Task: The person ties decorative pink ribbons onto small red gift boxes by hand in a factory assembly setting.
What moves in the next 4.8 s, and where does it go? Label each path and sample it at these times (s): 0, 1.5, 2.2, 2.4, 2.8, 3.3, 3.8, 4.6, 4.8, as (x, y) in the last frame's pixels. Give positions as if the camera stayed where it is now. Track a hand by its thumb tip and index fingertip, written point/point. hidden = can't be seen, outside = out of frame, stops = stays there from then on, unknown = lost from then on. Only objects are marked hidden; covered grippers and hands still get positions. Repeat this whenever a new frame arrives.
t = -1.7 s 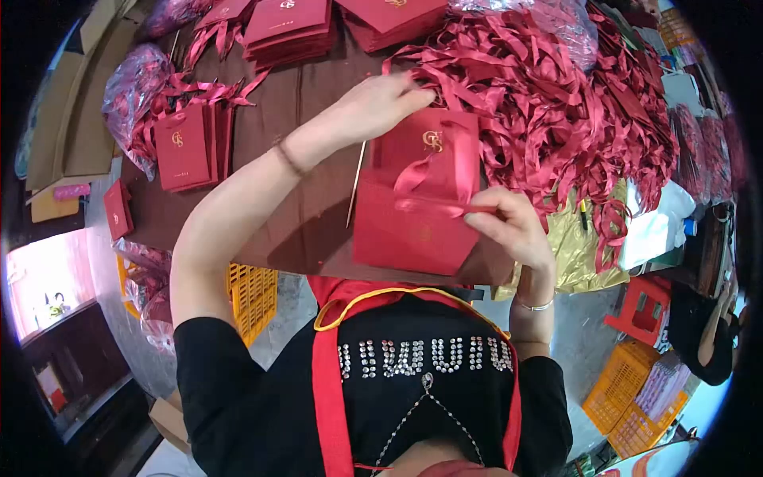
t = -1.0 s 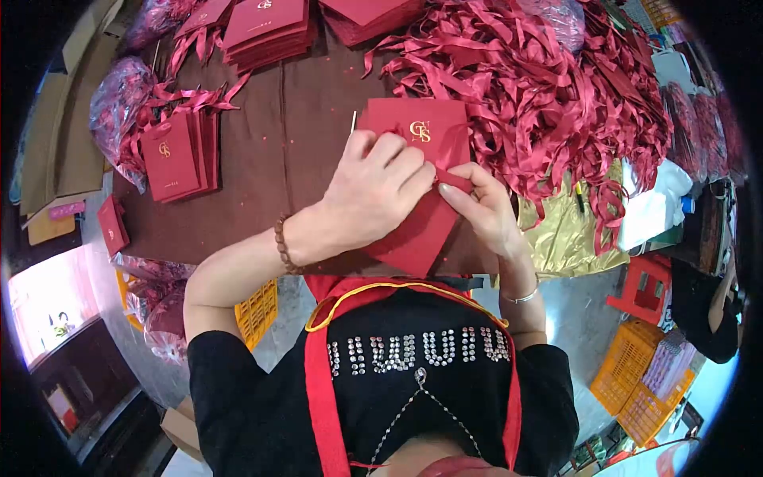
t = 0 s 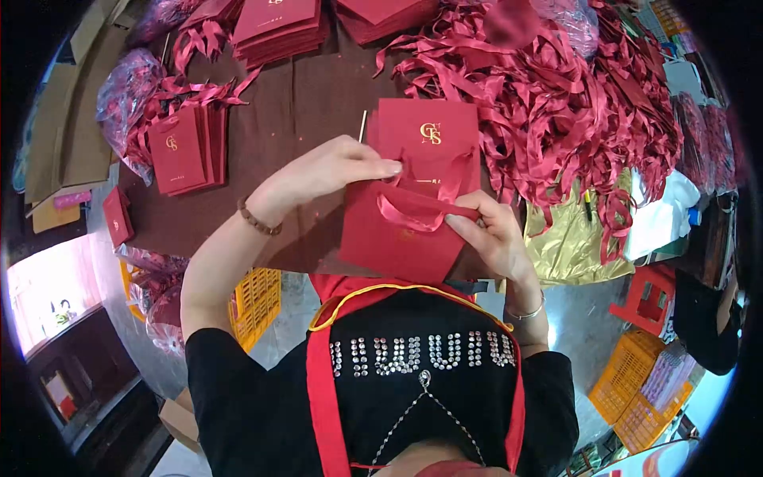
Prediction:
red paper gift bag with gold logo: (403, 234) hidden (414, 140) stops
red paper gift bag with gold logo: hidden (446, 153) (422, 171) (436, 169) (450, 173) (450, 173) (450, 173) (412, 163) (412, 169)
pink satin ribbon: (405, 219) hidden (387, 100) stops
pink satin ribbon: hidden hidden hidden hidden hidden (562, 89) (488, 100) (347, 251) (370, 230)
left hand: (392, 169)/(372, 186) (401, 155)/(386, 103) (392, 192)/(390, 161) (399, 152)/(401, 126) (566, 91)/(571, 75) (542, 99)/(549, 84) (348, 129)/(357, 69) (361, 153)/(372, 148) (373, 148)/(374, 138)
right hand: (448, 222)/(449, 210) (517, 138)/(473, 111) (464, 169)/(486, 140) (469, 185)/(498, 149) (498, 207)/(496, 196) (571, 106)/(549, 76) (544, 106)/(531, 95) (441, 129)/(436, 110) (430, 135)/(431, 114)

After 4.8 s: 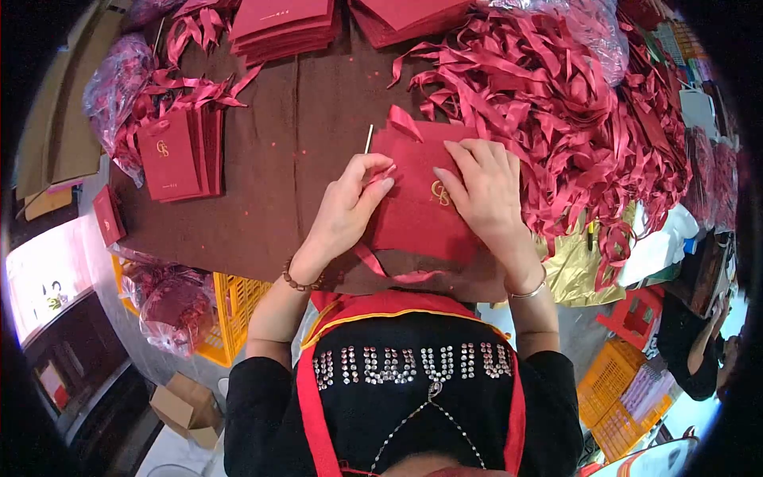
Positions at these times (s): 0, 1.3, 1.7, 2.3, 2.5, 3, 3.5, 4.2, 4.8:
red paper gift bag with gold logo: (424, 200) (416, 246) (419, 246) (426, 248) (425, 249) (422, 252) (422, 254) (421, 254) (419, 262)
pink satin ribbon: (379, 267) (369, 282) (373, 282) hidden hidden hidden hidden hidden hidden
left hand: (387, 180)/(388, 166) (389, 217)/(392, 209) (397, 208)/(395, 204) (406, 210)/(404, 209) (404, 210)/(403, 207) (403, 213)/(401, 210) (401, 215)/(400, 211) (400, 215)/(402, 214) (392, 237)/(402, 227)
right hand: (449, 169)/(453, 145) (430, 214)/(423, 207) (430, 212)/(421, 203) (432, 210)/(424, 202) (431, 212)/(424, 203) (424, 217)/(417, 198) (424, 217)/(413, 197) (423, 219)/(412, 200) (419, 229)/(405, 211)

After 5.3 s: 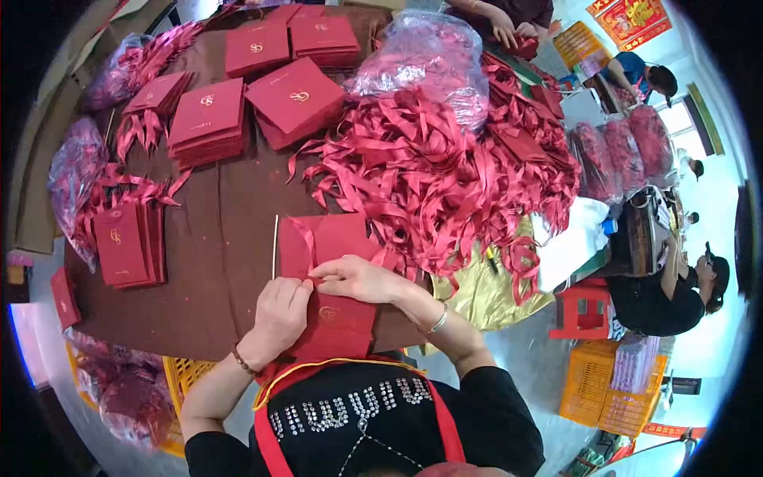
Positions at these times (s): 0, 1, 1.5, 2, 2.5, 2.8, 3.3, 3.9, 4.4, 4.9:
red paper gift bag with gold logo: (330, 322) (314, 340) (311, 340) (309, 339) (313, 326) (312, 325) (318, 326) (320, 328) (323, 322) (329, 323)
pink satin ribbon: hidden (290, 334) (292, 324) (287, 325) (286, 308) (286, 301) (253, 329) (255, 285) (270, 269) (282, 296)
left hand: (305, 296)/(308, 290) (294, 312)/(289, 310) (299, 300)/(298, 306) (281, 243)/(285, 250) (289, 307)/(281, 269) (282, 305)/(284, 287) (242, 353)/(246, 318) (213, 284)/(228, 259) (245, 244)/(243, 229) (323, 312)/(324, 301)
right hand: (318, 289)/(308, 276) (310, 314)/(312, 309) (309, 319)/(298, 311) (310, 319)/(296, 307) (311, 300)/(300, 288) (335, 306)/(335, 290) (356, 311)/(349, 290) (354, 305)/(350, 294) (357, 301)/(352, 294) (363, 290)/(354, 295)

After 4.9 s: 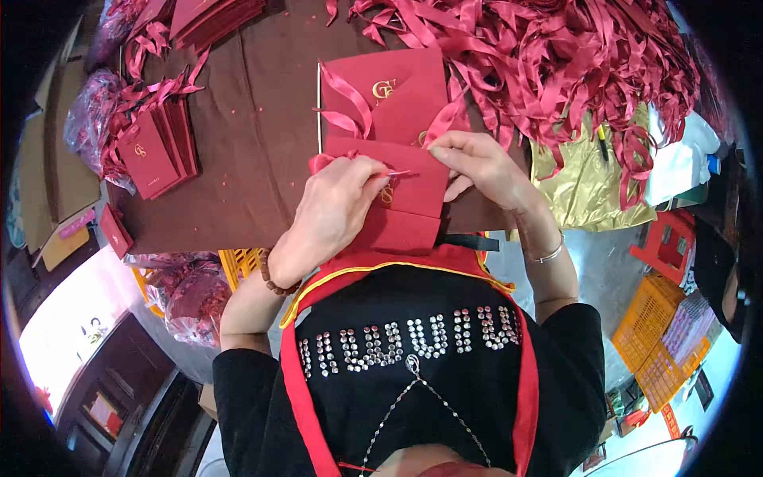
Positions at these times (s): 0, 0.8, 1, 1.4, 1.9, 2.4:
pink satin ribbon: (320, 163) (313, 158) (313, 158) (311, 165) (309, 173) (306, 176)
left hand: (378, 183)/(380, 167) (399, 175)/(394, 170) (399, 176)/(394, 173) (404, 176)/(398, 175) (395, 193)/(399, 181) (395, 198)/(397, 184)
right hand: (436, 152)/(425, 158) (431, 160)/(425, 158) (432, 162)/(426, 158) (431, 171)/(426, 165) (427, 179)/(424, 171) (428, 185)/(423, 178)

